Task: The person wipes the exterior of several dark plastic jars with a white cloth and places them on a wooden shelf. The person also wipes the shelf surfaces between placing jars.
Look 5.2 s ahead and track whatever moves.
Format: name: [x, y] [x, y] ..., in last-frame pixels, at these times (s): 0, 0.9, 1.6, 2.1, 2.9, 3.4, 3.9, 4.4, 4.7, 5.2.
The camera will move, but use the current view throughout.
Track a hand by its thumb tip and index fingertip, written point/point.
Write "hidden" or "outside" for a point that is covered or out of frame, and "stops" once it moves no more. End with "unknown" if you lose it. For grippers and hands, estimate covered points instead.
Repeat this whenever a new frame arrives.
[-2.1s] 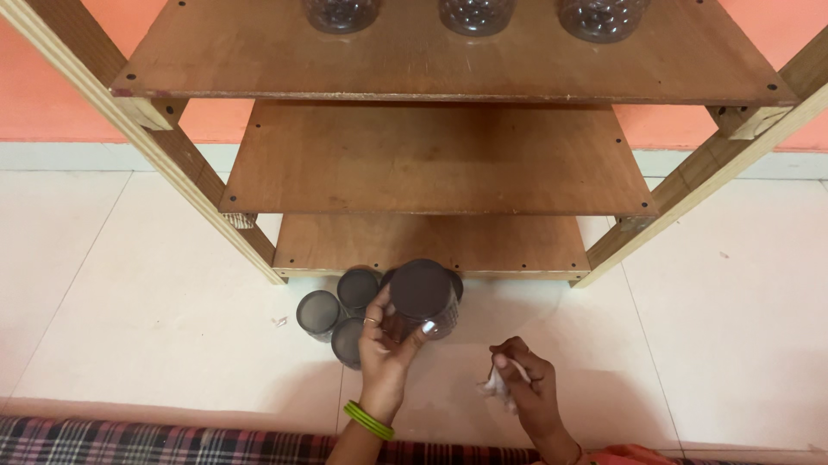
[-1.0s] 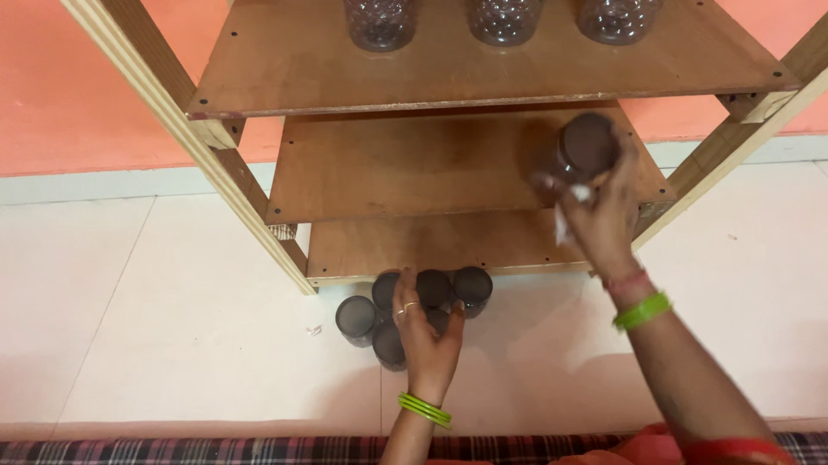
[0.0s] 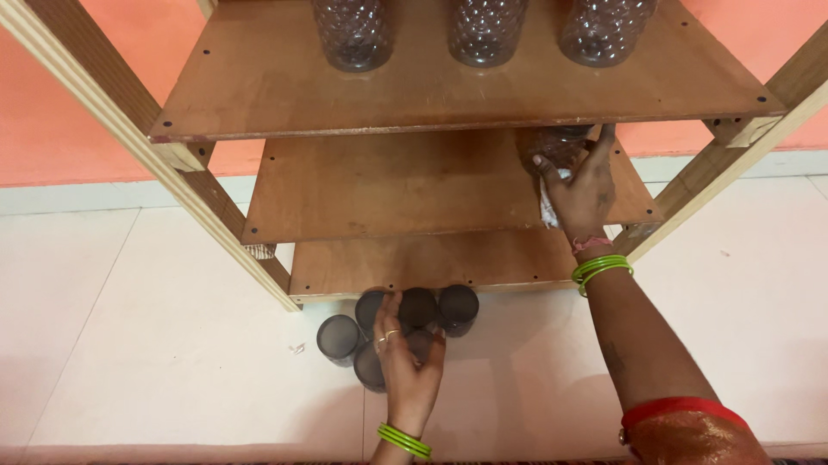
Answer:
dark plastic jar with lid: [370, 368] [370, 368] [384, 393] [428, 370] [460, 335] [475, 390] [501, 399] [511, 366] stops
white cloth: [551, 200] [579, 338] [589, 370] [565, 364] [523, 371] [484, 351] [513, 362] [516, 337] [534, 360] [517, 330]
left hand: [438, 332]/[398, 296] [394, 377]/[365, 327] [376, 385]/[364, 352] [439, 378]/[393, 321] [472, 362]/[438, 304] [478, 378]/[470, 343] [481, 367]/[493, 359] [517, 396]/[488, 338] [520, 399]/[492, 335] [507, 390]/[484, 335]
right hand: [538, 161]/[616, 119] [614, 297]/[588, 304] [630, 357]/[598, 345] [620, 347]/[571, 341] [553, 356]/[535, 339] [518, 394]/[494, 354] [525, 377]/[505, 352] [541, 340]/[516, 334] [536, 330]/[512, 332] [541, 341]/[519, 329]

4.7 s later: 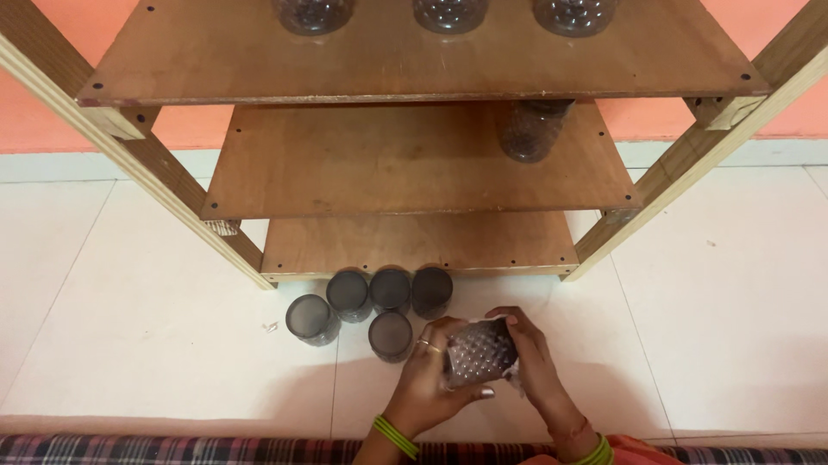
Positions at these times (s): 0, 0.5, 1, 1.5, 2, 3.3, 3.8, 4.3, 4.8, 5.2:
dark plastic jar with lid: [480, 353] [475, 351] [476, 373] [470, 364] [477, 368] [472, 324] [455, 339] [457, 322] [461, 334] [444, 326]
white cloth: [507, 349] [490, 318] [513, 352] [498, 328] [484, 335] [496, 366] [484, 355] [480, 347] [490, 366] [475, 350]
left hand: [488, 389]/[463, 323] [476, 378]/[456, 322] [461, 380]/[471, 339] [468, 384]/[467, 326] [487, 401]/[476, 341] [448, 347]/[441, 309] [448, 349]/[445, 317] [453, 347]/[438, 310] [439, 336]/[435, 312] [463, 357]/[444, 322]
right hand: [510, 319]/[487, 319] [514, 330]/[493, 316] [516, 369]/[497, 314] [506, 350]/[497, 314] [504, 339]/[482, 334] [477, 363]/[490, 303] [460, 378]/[477, 305] [453, 364]/[496, 301] [473, 372]/[471, 310] [450, 376]/[482, 312]

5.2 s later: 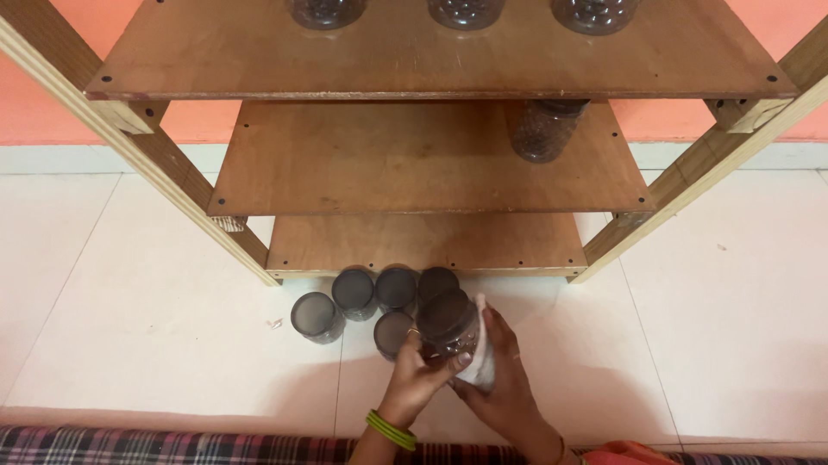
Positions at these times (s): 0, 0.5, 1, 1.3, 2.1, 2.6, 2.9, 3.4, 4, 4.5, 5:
dark plastic jar with lid: [449, 327] [452, 328] [410, 311] [420, 314] [473, 356] [452, 357] [467, 364] [498, 372] [339, 275] [420, 142] [444, 126]
white cloth: [480, 351] [493, 345] [462, 361] [466, 352] [508, 346] [462, 352] [483, 360] [517, 345] [493, 241] [497, 214] [499, 211]
left hand: [467, 358]/[449, 322] [456, 349]/[453, 325] [404, 321]/[415, 307] [405, 322]/[422, 309] [477, 389]/[464, 328] [468, 371]/[447, 319] [467, 380]/[474, 343] [489, 394]/[481, 341] [385, 291]/[309, 258] [451, 167]/[389, 123] [468, 131]/[406, 103]
right hand: [454, 378]/[488, 313] [499, 355]/[475, 365] [455, 381]/[465, 322] [451, 383]/[468, 323] [525, 328]/[482, 314] [454, 377]/[458, 324] [473, 357]/[473, 326] [518, 323]/[492, 338] [492, 253]/[503, 214] [485, 218]/[495, 193] [485, 216]/[496, 194]

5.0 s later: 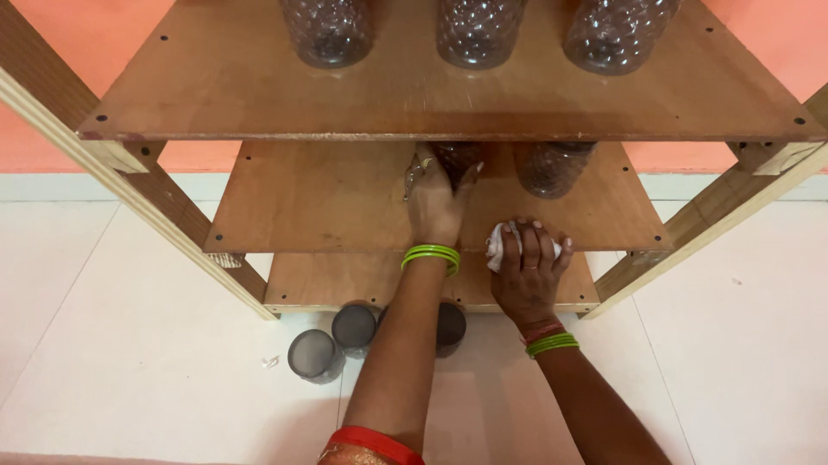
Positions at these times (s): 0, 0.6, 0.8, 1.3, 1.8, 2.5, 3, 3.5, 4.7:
white cloth: [511, 245] [508, 247] [508, 247] [508, 247] [510, 259] [533, 382] [566, 296] [543, 271] [360, 283]
left hand: [479, 165]/[416, 138] [468, 163]/[409, 137] [473, 166]/[406, 138] [483, 185]/[399, 145] [442, 296]/[421, 240] [396, 375]/[374, 342] [406, 366]/[389, 331] [424, 381]/[400, 332] [396, 384]/[364, 342]
right hand: [497, 250]/[508, 228] [499, 249]/[507, 228] [497, 250]/[507, 227] [499, 253]/[508, 226] [504, 279]/[514, 233] [549, 368]/[541, 362] [551, 317]/[576, 290] [533, 253]/[560, 234] [367, 286]/[345, 282]

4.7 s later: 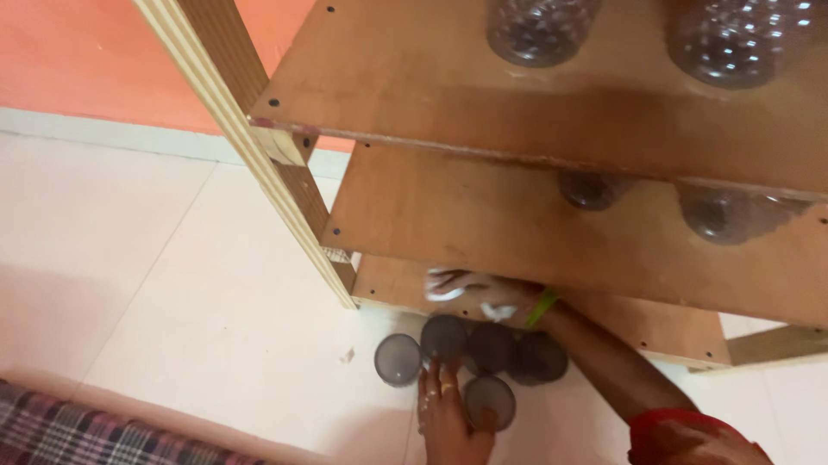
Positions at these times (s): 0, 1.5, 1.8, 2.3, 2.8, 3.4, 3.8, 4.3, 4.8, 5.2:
white cloth: [455, 292] [462, 304] [525, 317] [622, 338] [512, 285] [596, 317] outside outside outside outside
left hand: [485, 410]/[453, 357] [490, 417]/[463, 357] [492, 426]/[465, 360] [497, 429]/[465, 361] [501, 431]/[468, 360] [499, 428]/[464, 356] [511, 425]/[485, 364] outside outside outside
right hand: [463, 297]/[439, 288] [470, 319]/[452, 318] [540, 333]/[520, 333] [643, 356]/[620, 351] [505, 297]/[499, 269] [577, 319]/[558, 282] outside/[738, 405] outside/[721, 451] outside/[660, 454] outside/[671, 459]

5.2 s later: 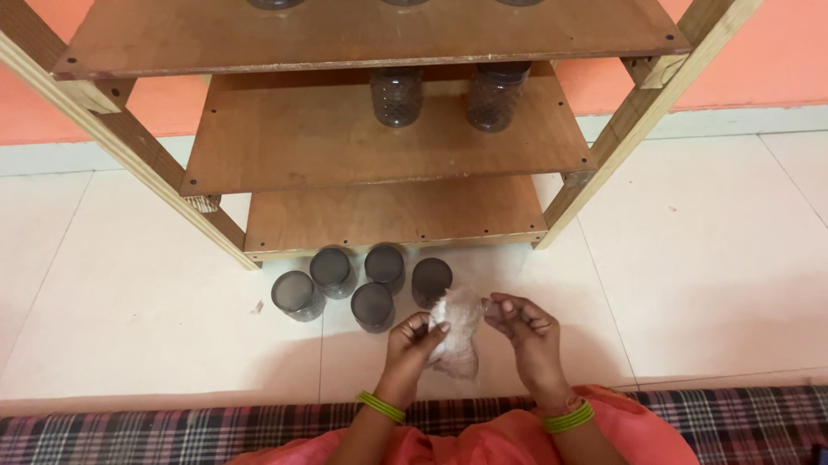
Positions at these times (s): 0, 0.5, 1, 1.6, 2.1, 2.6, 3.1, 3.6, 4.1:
dark plastic jar with lid: [431, 282] [431, 282] [431, 282] [431, 282] [431, 282] [431, 282] [431, 282] [451, 293] [412, 298]
white cloth: [455, 331] [445, 313] [455, 309] [462, 326] [448, 321] [452, 322] [525, 285] [531, 258] [513, 267]
left hand: [444, 325]/[445, 327] [432, 314]/[431, 318] [426, 315]/[429, 316] [449, 329]/[449, 316] [427, 309]/[439, 308] [395, 303]/[397, 297] [437, 307]/[408, 261] [449, 312]/[440, 267] [422, 323]/[400, 271]
right hand: [509, 307]/[497, 300] [477, 324]/[481, 317] [486, 314]/[492, 311] [475, 328]/[477, 322] [473, 322]/[473, 302] [473, 329]/[470, 314] [542, 289]/[537, 270] [520, 298]/[527, 266] [508, 303]/[520, 265]

